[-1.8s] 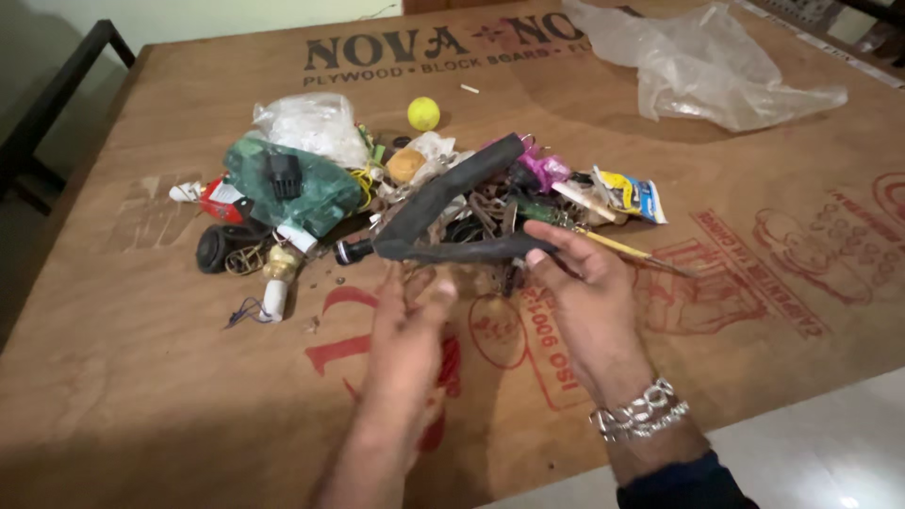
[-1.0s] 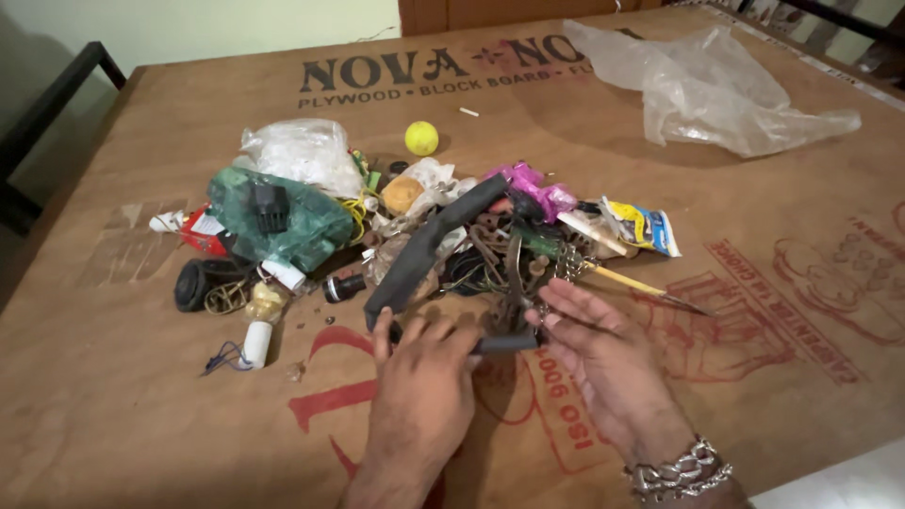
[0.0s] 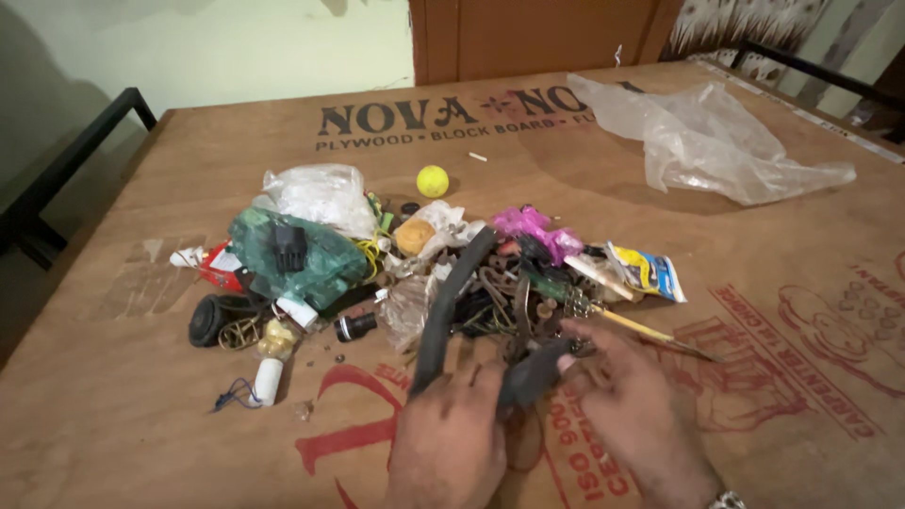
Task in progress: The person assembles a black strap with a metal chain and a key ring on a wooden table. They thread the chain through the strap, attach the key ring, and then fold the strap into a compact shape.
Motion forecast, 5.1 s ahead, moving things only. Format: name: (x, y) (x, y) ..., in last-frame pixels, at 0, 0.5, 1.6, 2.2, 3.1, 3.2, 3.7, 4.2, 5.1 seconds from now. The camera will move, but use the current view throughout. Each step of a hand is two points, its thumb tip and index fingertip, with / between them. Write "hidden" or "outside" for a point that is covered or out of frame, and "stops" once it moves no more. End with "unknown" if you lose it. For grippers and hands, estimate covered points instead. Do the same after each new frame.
black rubber strap: (431, 353) (447, 345) (508, 354) (481, 325) (537, 324) (529, 328) (511, 301) (380, 287) (416, 286)
metal chain with key ring: (580, 314) (577, 321) (554, 296) (528, 350) (534, 369) (535, 371) (538, 382) (468, 373) (511, 340)
left hand: (489, 418)/(496, 370) (511, 395)/(485, 347) (485, 389)/(492, 334) (487, 338)/(494, 315) (528, 411)/(513, 321) (532, 407)/(520, 346) (499, 341)/(491, 330) (343, 302)/(354, 308) (497, 366)/(498, 304)
right hand: (572, 378)/(573, 342) (530, 393)/(530, 349) (577, 299)/(576, 291) (491, 410)/(518, 275) (556, 320)/(541, 321) (555, 324)/(541, 325) (605, 307)/(576, 308) (522, 383)/(525, 366) (535, 327)/(521, 334)

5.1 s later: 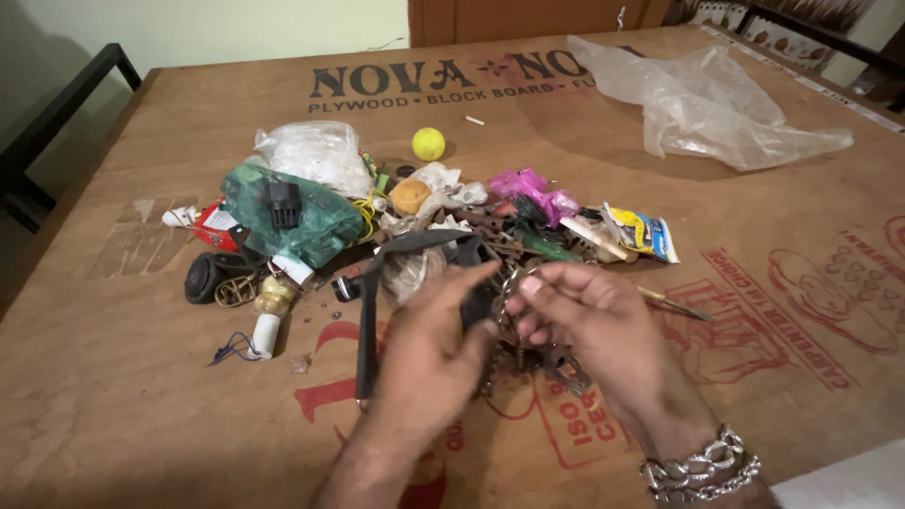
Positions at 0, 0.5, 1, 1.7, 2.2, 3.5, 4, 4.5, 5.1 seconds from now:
metal chain with key ring: (506, 300) (459, 294) (474, 279) (476, 285) (449, 306) (540, 323) (510, 316) (558, 315) (559, 340)
left hand: (493, 325)/(493, 263) (472, 293)/(478, 292) (392, 285)/(401, 291) (472, 299)/(484, 293) (421, 269)/(433, 255) (520, 338)/(510, 326) (499, 326)/(493, 314) (396, 339)/(359, 292) (391, 314)/(336, 273)
right hand: (531, 286)/(517, 293) (486, 344)/(475, 323) (541, 280)/(524, 291) (517, 289)/(499, 272) (479, 348)/(480, 350) (563, 302)/(580, 302) (516, 333)/(510, 325) (581, 273)/(575, 273) (537, 312)/(531, 280)

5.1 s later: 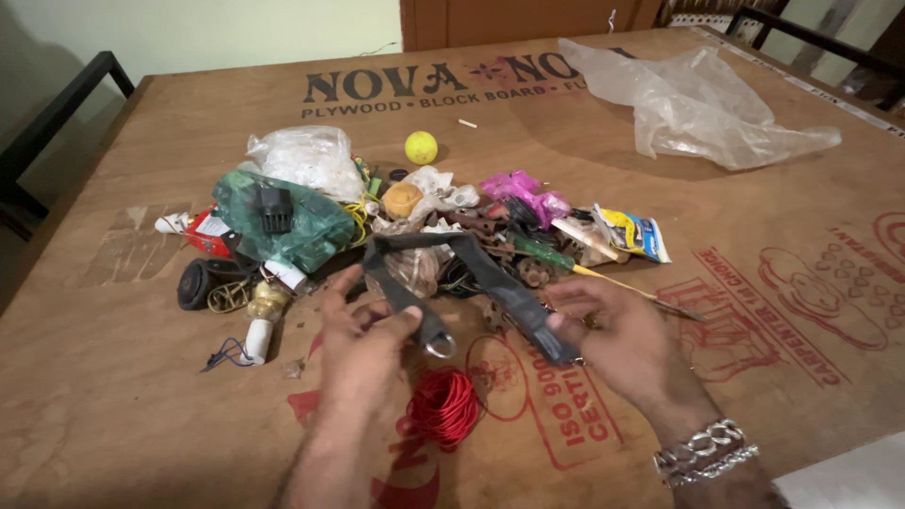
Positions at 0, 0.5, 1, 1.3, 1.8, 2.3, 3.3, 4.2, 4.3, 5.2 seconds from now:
black rubber strap: (417, 240) (426, 242) (446, 301) (462, 321) (492, 324) (514, 319) (431, 307) (441, 308) (438, 309) (439, 317)
metal chain with key ring: (573, 353) (503, 303) (562, 329) hidden hidden hidden hidden (552, 319) (548, 313) (536, 332)
left hand: (407, 316)/(357, 272) (451, 305)/(436, 255) (389, 347)/(392, 306) (439, 335)/(429, 314) (476, 360)/(471, 324) (517, 361)/(483, 316) (482, 347)/(488, 336) (389, 334)/(391, 307) (385, 335)/(380, 308) (403, 342)/(377, 313)
right hand: (552, 324)/(548, 292) (508, 317)/(509, 305) (635, 254)/(634, 266) (518, 322)/(495, 303) (532, 300)/(522, 307) (562, 297)/(558, 299) (526, 355)/(521, 330) (566, 276)/(555, 275) (578, 277)/(569, 275) (621, 284)/(615, 281)

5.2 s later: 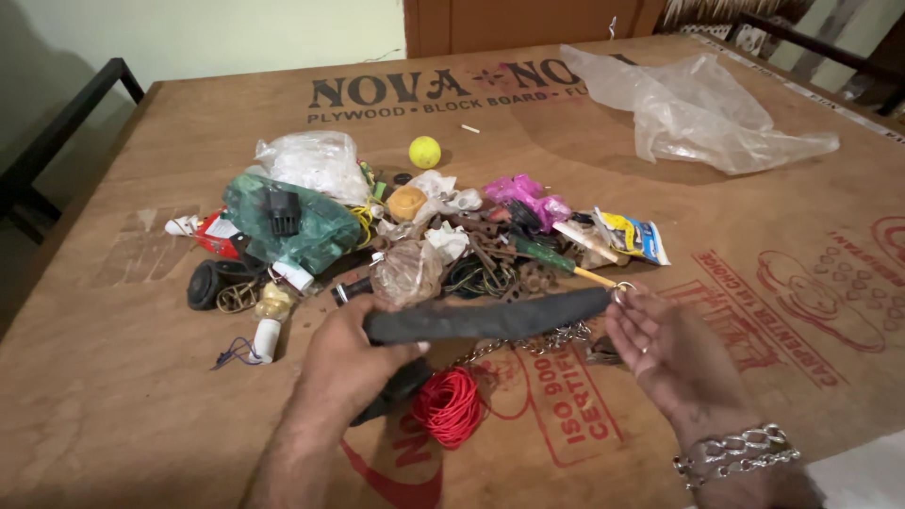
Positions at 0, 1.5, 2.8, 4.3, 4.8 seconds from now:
black rubber strap: (460, 324) (515, 133) (505, 309) (471, 258) (442, 276)
metal chain with key ring: (552, 341) (522, 320) (337, 279) (632, 271) (610, 285)
left hand: (421, 348)/(396, 319) (356, 114)/(372, 77) (426, 336)/(421, 295) (433, 269)/(445, 249) (444, 297)/(419, 271)
right hand: (637, 296)/(631, 293) (771, 165)/(785, 117) (694, 298)/(689, 287) (752, 242)/(778, 258) (705, 280)/(694, 260)

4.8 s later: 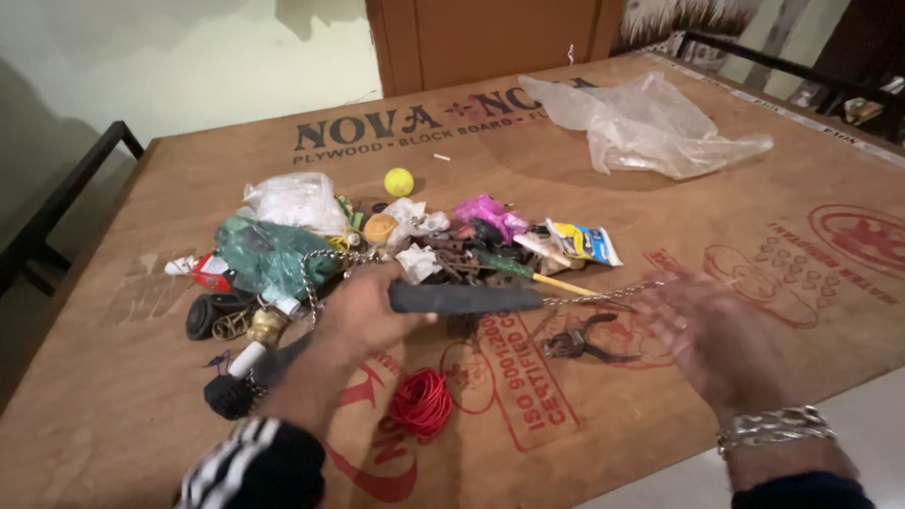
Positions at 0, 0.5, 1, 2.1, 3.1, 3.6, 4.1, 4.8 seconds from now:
black rubber strap: (424, 298) (429, 325) (468, 329) (506, 323) (532, 299) (547, 286) (527, 319) (512, 310)
metal chain with key ring: (587, 298) (323, 295) (336, 298) (330, 313) (359, 300) (375, 291) (375, 264) (403, 243)
left hand: (427, 319)/(402, 294) (449, 327)/(416, 324) (494, 337)/(468, 320) (477, 338)/(461, 303) (471, 332)/(469, 313) (524, 319)/(510, 303) (436, 267)/(445, 274) (448, 325)/(422, 245)
right hand: (678, 288)/(668, 269) (598, 311)/(602, 295) (572, 308)/(541, 322) (552, 322)/(538, 335) (547, 345)/(561, 268) (536, 336)/(541, 303) (553, 362)/(570, 329) (556, 319)/(560, 308)

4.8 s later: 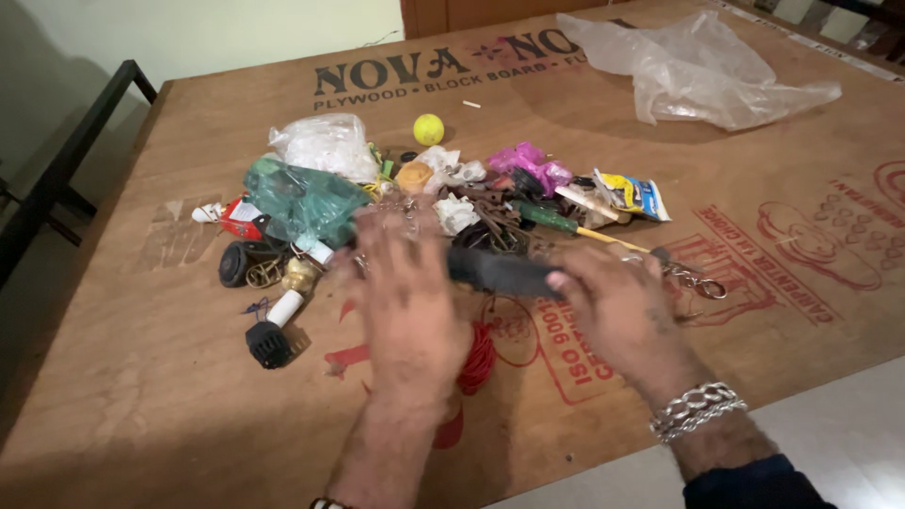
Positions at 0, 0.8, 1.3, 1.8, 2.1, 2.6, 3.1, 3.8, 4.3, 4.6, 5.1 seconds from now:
black rubber strap: (509, 274) (469, 259) (390, 368) (383, 369) (372, 351) (493, 292) (472, 291) (522, 275) (494, 281) (584, 279) (546, 268)
metal chain with key ring: (396, 212) (359, 231) (376, 241) (389, 242) (382, 234) (617, 276) (596, 295) (375, 223) (349, 227) (342, 245) (360, 246)
left hand: (445, 293)/(416, 212) (414, 278)/(402, 260) (499, 324)/(499, 247) (490, 312)/(495, 292) (477, 303)/(480, 288) (463, 292)/(466, 289) (451, 304)/(449, 276) (438, 296)/(447, 271) (393, 302)/(386, 276) (437, 298)/(439, 259) (466, 300)/(443, 287)
right hand: (552, 281)/(556, 269) (542, 282)/(574, 257) (544, 268)/(539, 250) (567, 247)/(592, 300) (597, 245)/(605, 285) (691, 228)/(692, 252) (618, 264)/(632, 241) (595, 269)/(602, 254) (573, 299)/(590, 219) (484, 326)/(476, 275) (538, 286)/(544, 252)

